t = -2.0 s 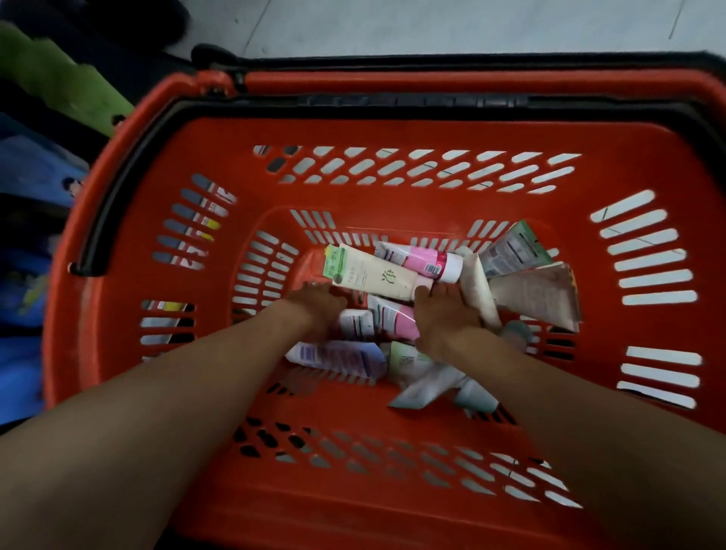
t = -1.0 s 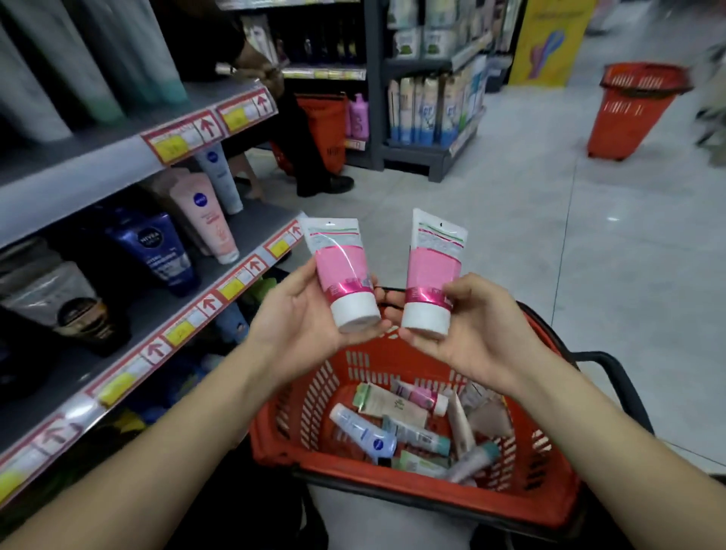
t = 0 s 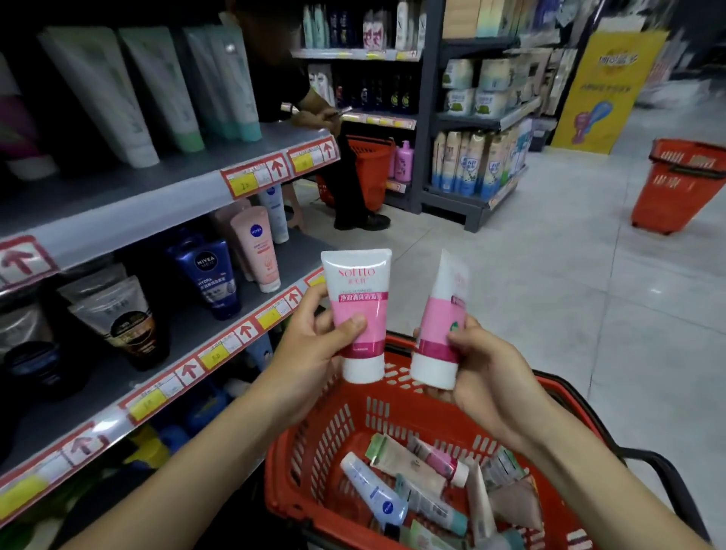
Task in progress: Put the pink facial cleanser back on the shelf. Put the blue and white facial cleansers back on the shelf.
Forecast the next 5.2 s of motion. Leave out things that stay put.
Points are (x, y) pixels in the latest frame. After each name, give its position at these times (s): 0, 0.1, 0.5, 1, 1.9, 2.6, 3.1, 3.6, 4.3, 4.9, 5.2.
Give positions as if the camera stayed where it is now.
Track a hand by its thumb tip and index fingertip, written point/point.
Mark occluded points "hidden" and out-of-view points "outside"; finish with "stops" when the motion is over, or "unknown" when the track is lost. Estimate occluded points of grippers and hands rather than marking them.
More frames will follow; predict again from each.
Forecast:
pink and white cleanser tube: (360, 312) (343, 303) (78, 178) (17, 133) outside stops
pink cleanser tube with green dot: (442, 321) (413, 311) (167, 198) (96, 129) (28, 122) stops
light blue Nivea tube: (375, 490) (375, 490) (375, 490) (375, 490) (375, 490) (375, 490) (375, 490) (375, 490) (375, 490) (383, 498) (376, 504)
white cleanser tube with green tag: (405, 464) (405, 464) (405, 464) (405, 464) (405, 464) (405, 464) (405, 464) (405, 464) (405, 464) (405, 464) (388, 470)
left hand: (362, 319)/(353, 282) (349, 311)/(337, 278) (79, 202)/(52, 165) (18, 146)/outside outside (24, 160)/(7, 124) (23, 141)/outside (394, 331)/(406, 283) (387, 445)/(378, 444) (372, 478)/(372, 478) (358, 493)/(367, 476)
right hand: (439, 337)/(425, 314) (410, 335)/(399, 307) (126, 233)/(163, 177) (66, 156)/(80, 107) (11, 157)/(22, 108) (33, 168)/(47, 152) (176, 170)/(167, 123) (486, 346)/(470, 318) (470, 468)/(472, 477) (422, 470)/(422, 455) (418, 473)/(415, 452)

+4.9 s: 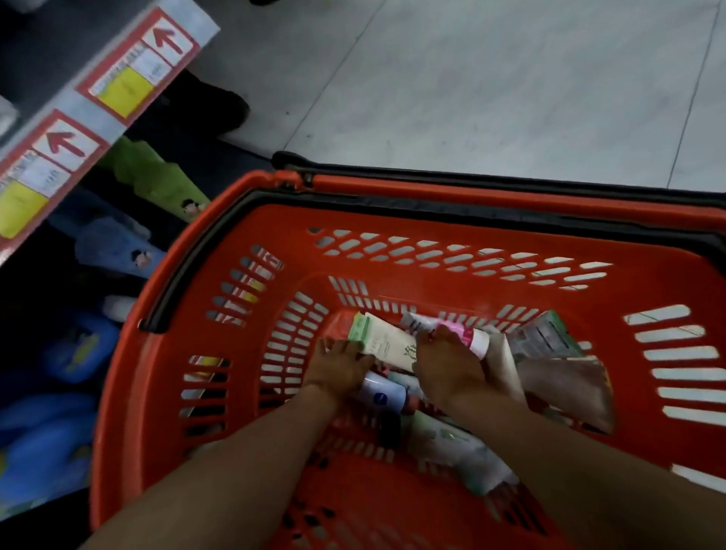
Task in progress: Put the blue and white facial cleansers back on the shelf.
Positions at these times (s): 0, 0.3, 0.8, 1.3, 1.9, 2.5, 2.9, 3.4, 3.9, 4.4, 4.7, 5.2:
light blue Nivea tube: (378, 392) (372, 397) (357, 338) outside hidden hidden hidden hidden hidden outside outside outside
white cleanser tube with green tag: (386, 341) (379, 360) (443, 333) (413, 324) hidden hidden hidden hidden hidden hidden hidden hidden
left hand: (359, 376)/(361, 369) (345, 393)/(356, 366) (363, 372)/(366, 335) (165, 420)/(141, 339) unknown
right hand: (425, 357)/(424, 334) (420, 360)/(414, 331) (448, 368)/(449, 336) (384, 434)/(390, 315) unknown

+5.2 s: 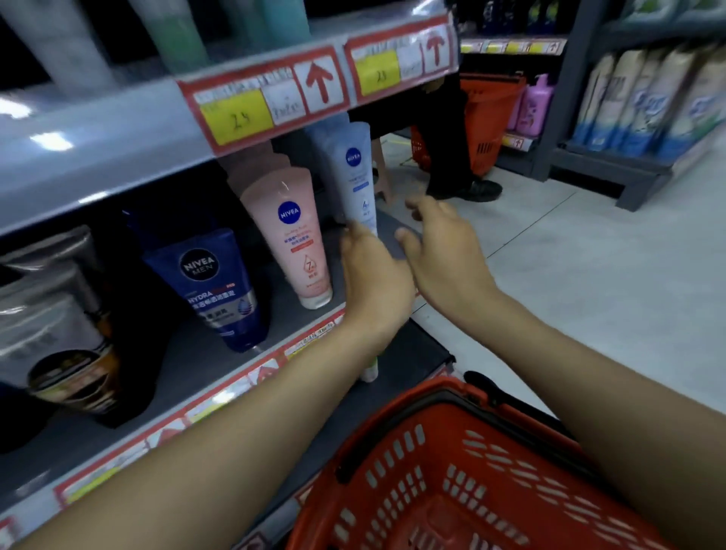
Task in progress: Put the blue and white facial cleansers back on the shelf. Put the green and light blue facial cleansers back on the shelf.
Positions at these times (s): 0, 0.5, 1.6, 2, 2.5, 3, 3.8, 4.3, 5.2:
left hand: (397, 244)/(369, 218) (385, 444)/(391, 305) outside outside outside outside unknown
right hand: (402, 227)/(408, 200) (702, 482)/(662, 365) outside outside outside outside unknown

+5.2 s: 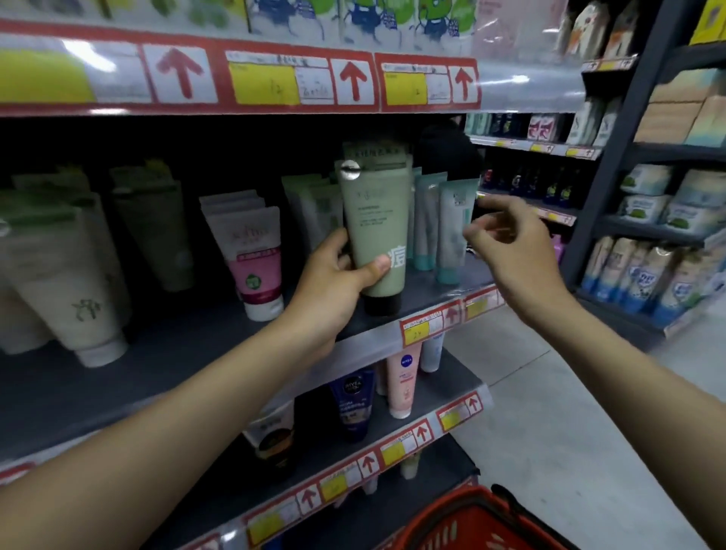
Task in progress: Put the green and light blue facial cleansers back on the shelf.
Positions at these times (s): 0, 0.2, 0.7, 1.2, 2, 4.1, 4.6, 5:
green cleanser tube with black cap: (378, 225) (340, 220) (135, 271) (168, 257) stops
left hand: (386, 262)/(380, 231) (343, 273)/(338, 236) (129, 324)/(134, 286) (163, 305)/(174, 273) (106, 364)/(103, 288) outside outside outside
right hand: (465, 228)/(477, 200) (345, 298)/(348, 253) (158, 342)/(154, 299) (193, 308)/(196, 284) (232, 326)/(235, 288) outside outside outside

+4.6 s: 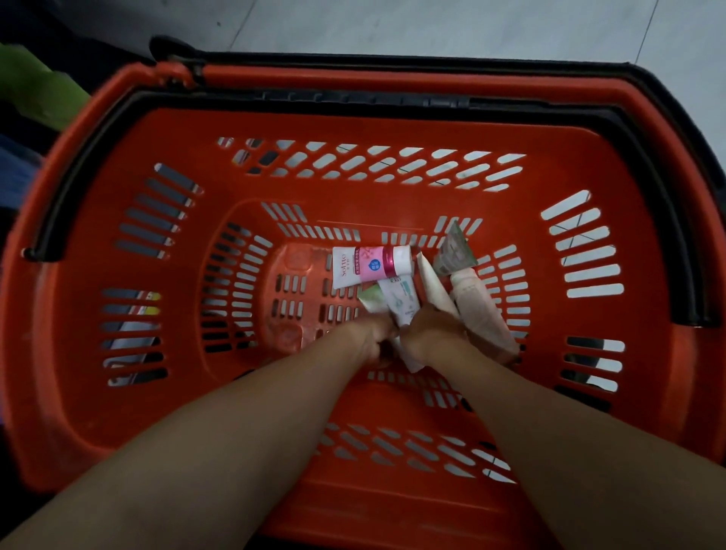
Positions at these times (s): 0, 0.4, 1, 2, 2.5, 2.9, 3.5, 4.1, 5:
white tube with lime green end: (378, 308) (373, 324) (280, 236) hidden hidden hidden hidden hidden hidden
light blue tube with teal cap: (400, 302) (400, 314) (352, 252) hidden hidden hidden hidden hidden hidden
left hand: (395, 337)/(410, 331) (381, 316)/(390, 324) (302, 259)/(313, 213) unknown
right hand: (391, 317)/(422, 316) (394, 327)/(391, 320) (359, 262)/(342, 239) unknown

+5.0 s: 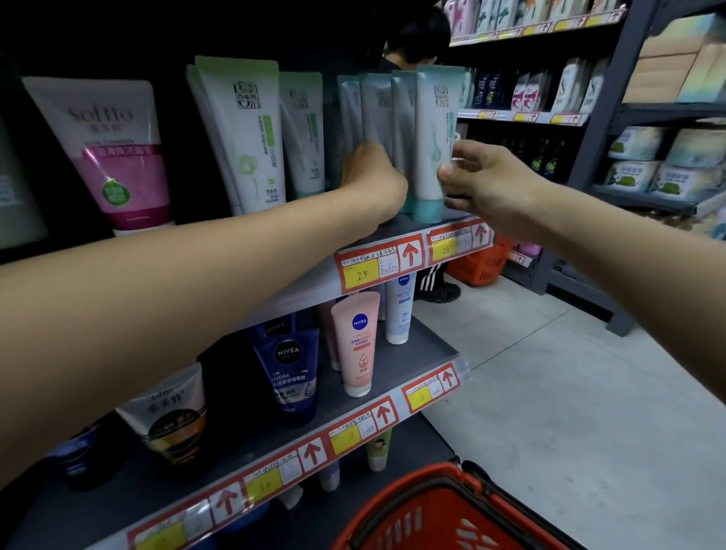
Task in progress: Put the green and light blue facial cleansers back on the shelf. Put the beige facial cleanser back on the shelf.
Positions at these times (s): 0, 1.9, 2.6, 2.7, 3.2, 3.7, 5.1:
left hand: (394, 167)/(386, 165) outside outside outside outside unknown
right hand: (439, 172)/(426, 154) outside outside outside outside unknown

